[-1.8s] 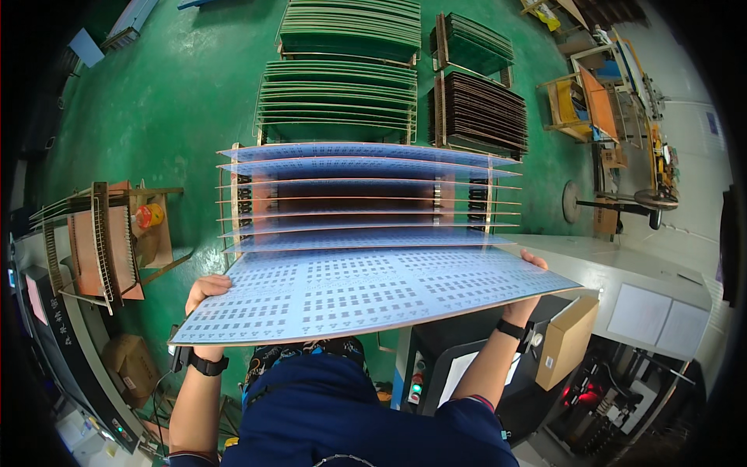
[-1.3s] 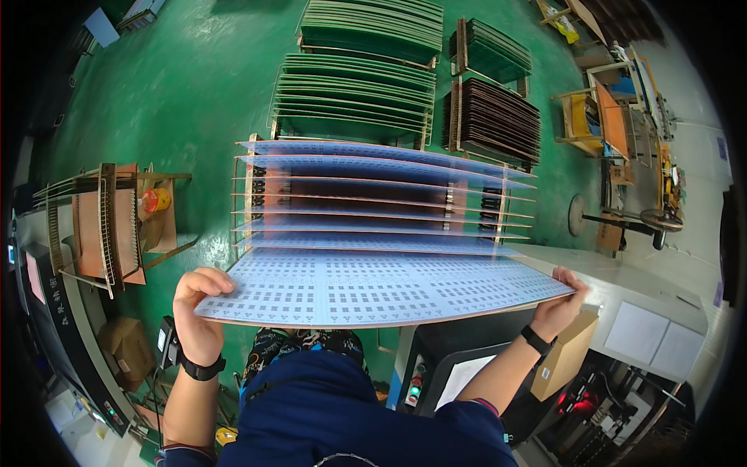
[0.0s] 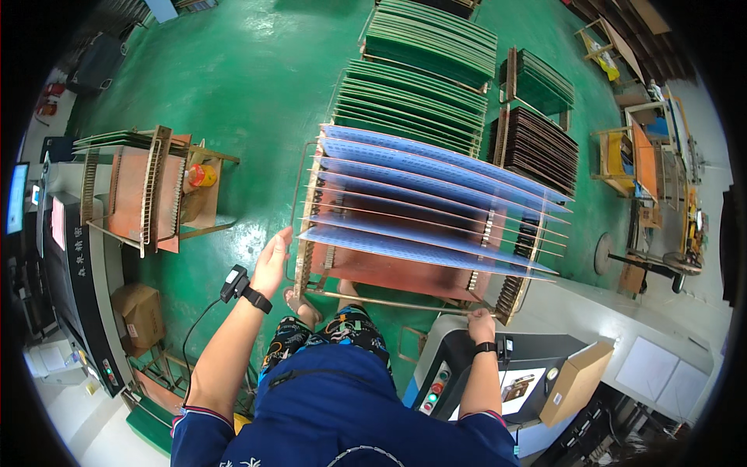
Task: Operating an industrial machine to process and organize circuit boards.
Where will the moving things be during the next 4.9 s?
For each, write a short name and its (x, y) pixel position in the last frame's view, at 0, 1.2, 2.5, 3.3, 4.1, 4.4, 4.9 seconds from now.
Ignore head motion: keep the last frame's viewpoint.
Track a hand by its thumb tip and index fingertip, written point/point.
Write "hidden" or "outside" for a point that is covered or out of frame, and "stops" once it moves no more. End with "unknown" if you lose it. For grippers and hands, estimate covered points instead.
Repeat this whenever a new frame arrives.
left hand: (280, 237)/(289, 229) (182, 461)/(181, 438) (95, 414)/(92, 392) (80, 343)/(83, 343) (94, 340)/(98, 345) stops
right hand: (469, 315)/(474, 316) (222, 257)/(223, 252) (127, 295)/(131, 294) (76, 268)/(78, 268) (77, 263)/(78, 262) stops

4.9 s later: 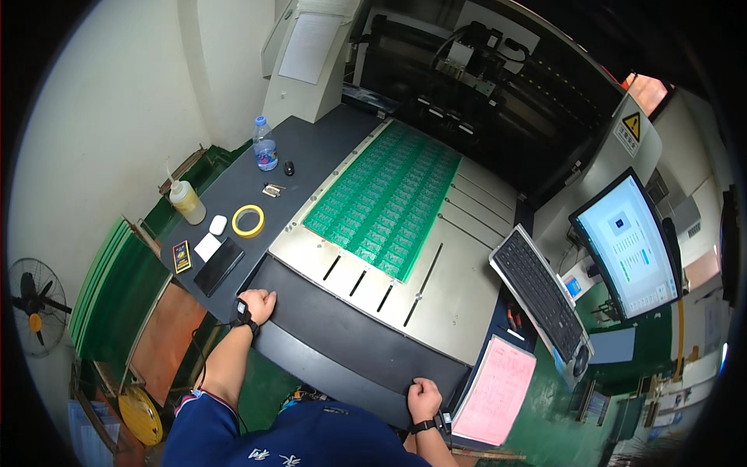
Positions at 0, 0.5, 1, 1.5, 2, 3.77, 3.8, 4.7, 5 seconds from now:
plain green circuit board: hidden hidden (120, 307) (120, 307) (125, 311) (335, 365) (340, 369) (515, 309) (509, 281)
left hand: (275, 294)/(264, 305) (273, 296)/(263, 305) (282, 329)/(277, 327) (137, 331)/(137, 331) (112, 325)/(107, 321) (221, 362)/(244, 365) (223, 364)/(249, 369) (295, 293)/(296, 293) (302, 244)/(298, 237)
right hand: (419, 385)/(417, 382) (422, 386)/(421, 382) (432, 381)/(432, 378) (381, 367)/(392, 360) (346, 349)/(356, 342) (359, 459)/(347, 451) (364, 460)/(352, 452) (439, 363)/(418, 362) (445, 342)/(429, 339)

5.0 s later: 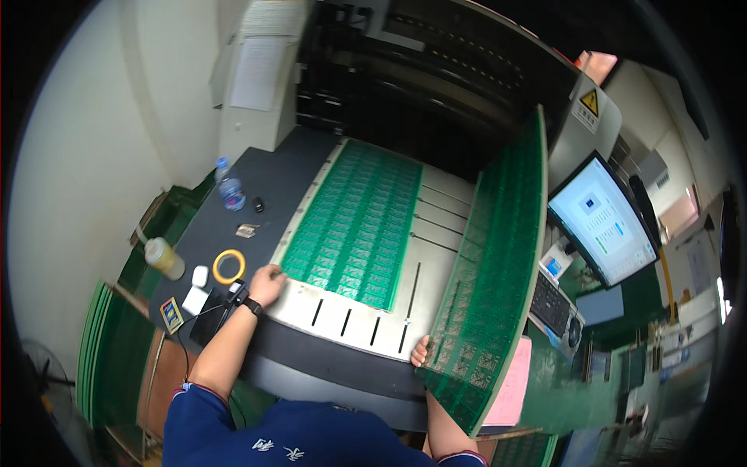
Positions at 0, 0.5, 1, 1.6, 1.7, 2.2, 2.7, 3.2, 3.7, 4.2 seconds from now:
green circuit board with pale printed markings: (356, 222) (375, 211) (356, 239) (247, 267) (244, 268) (209, 283) (199, 286) (203, 282) (221, 278) hidden
plain green circuit board: (493, 274) (490, 275) (475, 263) (361, 231) (361, 227) (354, 221) (355, 221) (352, 219) (359, 213) (359, 213)
left hand: (284, 276)/(278, 270) (288, 250)/(288, 255) (261, 259)/(276, 259) (257, 350)/(271, 360) (258, 350)/(272, 360) (253, 354)/(268, 363) stops
right hand: (443, 342)/(426, 343) (440, 351)/(424, 352) (440, 340)/(423, 345) (419, 289)/(413, 291) (408, 291)/(407, 289) (380, 307)/(388, 293) (378, 316)/(390, 300) (380, 320)/(388, 298) (403, 398)/(406, 385) (410, 404)/(414, 396)

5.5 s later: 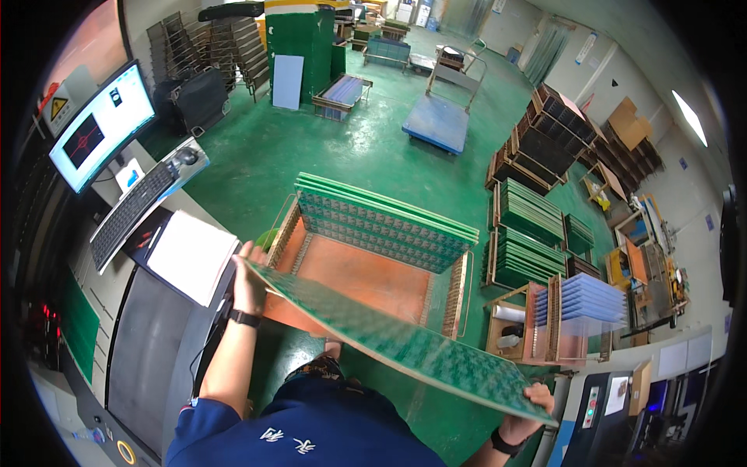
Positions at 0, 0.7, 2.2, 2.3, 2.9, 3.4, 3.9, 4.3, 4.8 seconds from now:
green circuit board with pale printed markings: (391, 339) (366, 252) (386, 236) (384, 238) (374, 239) stops
left hand: (234, 255)/(253, 246) (271, 149)/(284, 159) (279, 169)/(287, 178) (284, 174)/(291, 183) (332, 238)/(332, 233) (385, 344)/(386, 336) (391, 351)/(386, 347) (385, 351)/(380, 349) (373, 346)/(372, 343)
right hand: (533, 393)/(532, 397) (471, 303)/(474, 305) (490, 252)/(504, 256) (488, 256)/(506, 258) (410, 409)/(408, 409) (387, 406)/(385, 406) (394, 352)/(393, 359) (394, 355)/(385, 359) (377, 343)/(380, 359)

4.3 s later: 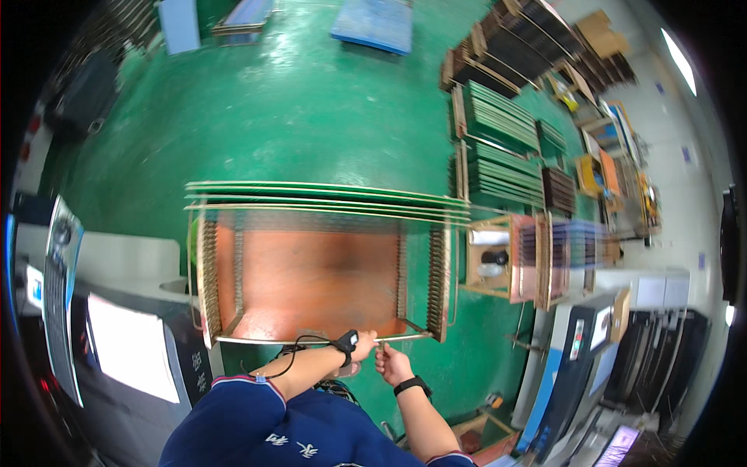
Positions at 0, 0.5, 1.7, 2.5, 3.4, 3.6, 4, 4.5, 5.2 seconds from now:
clear plastic bag with orange and red items: hidden hidden (462, 458) (462, 458) (475, 443) (492, 428) outside outside outside
left hand: (377, 343)/(370, 339) (362, 339)/(359, 332) (346, 327)/(342, 318) (475, 362)/(468, 357) (436, 439)/(429, 434) (414, 442)/(405, 437) (393, 446)/(380, 432) outside outside
right hand: (387, 343)/(379, 351) (367, 343)/(374, 354) (339, 444)/(335, 442) (439, 434)/(433, 433) (456, 439)/(453, 440) (464, 427)/(461, 427) (472, 456)/(463, 455) outside outside

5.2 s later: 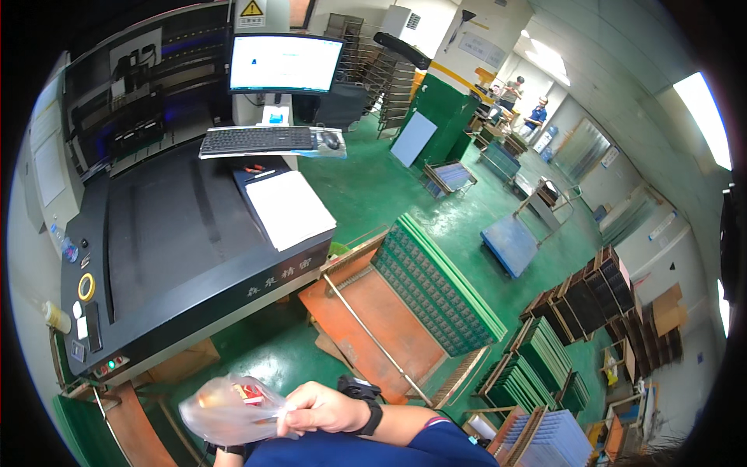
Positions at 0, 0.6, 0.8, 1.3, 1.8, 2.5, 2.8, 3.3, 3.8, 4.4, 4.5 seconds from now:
clear plastic bag with orange and red items: (233, 410) (223, 301) (234, 280) (226, 260) (210, 252) (196, 257) (194, 228) (200, 246) (207, 241) (197, 245) (198, 245)
left hand: (218, 404)/(228, 384) (190, 324)/(209, 319) (208, 301)/(228, 297) (209, 282)/(230, 283) (213, 301)/(229, 294) (215, 298)/(230, 292) (217, 286)/(233, 281) (224, 286)/(240, 282) (242, 306)/(236, 286) (206, 305)/(213, 295) (203, 303)/(211, 296)
right hand: (286, 420)/(282, 434) (312, 318)/(314, 313) (284, 301)/(281, 293) (257, 269)/(242, 265) (250, 242)/(240, 245) (254, 265)/(251, 270) (296, 214)/(268, 235) (224, 268)/(219, 247) (217, 266)/(221, 253) (281, 275)/(284, 267) (294, 266)/(297, 261)

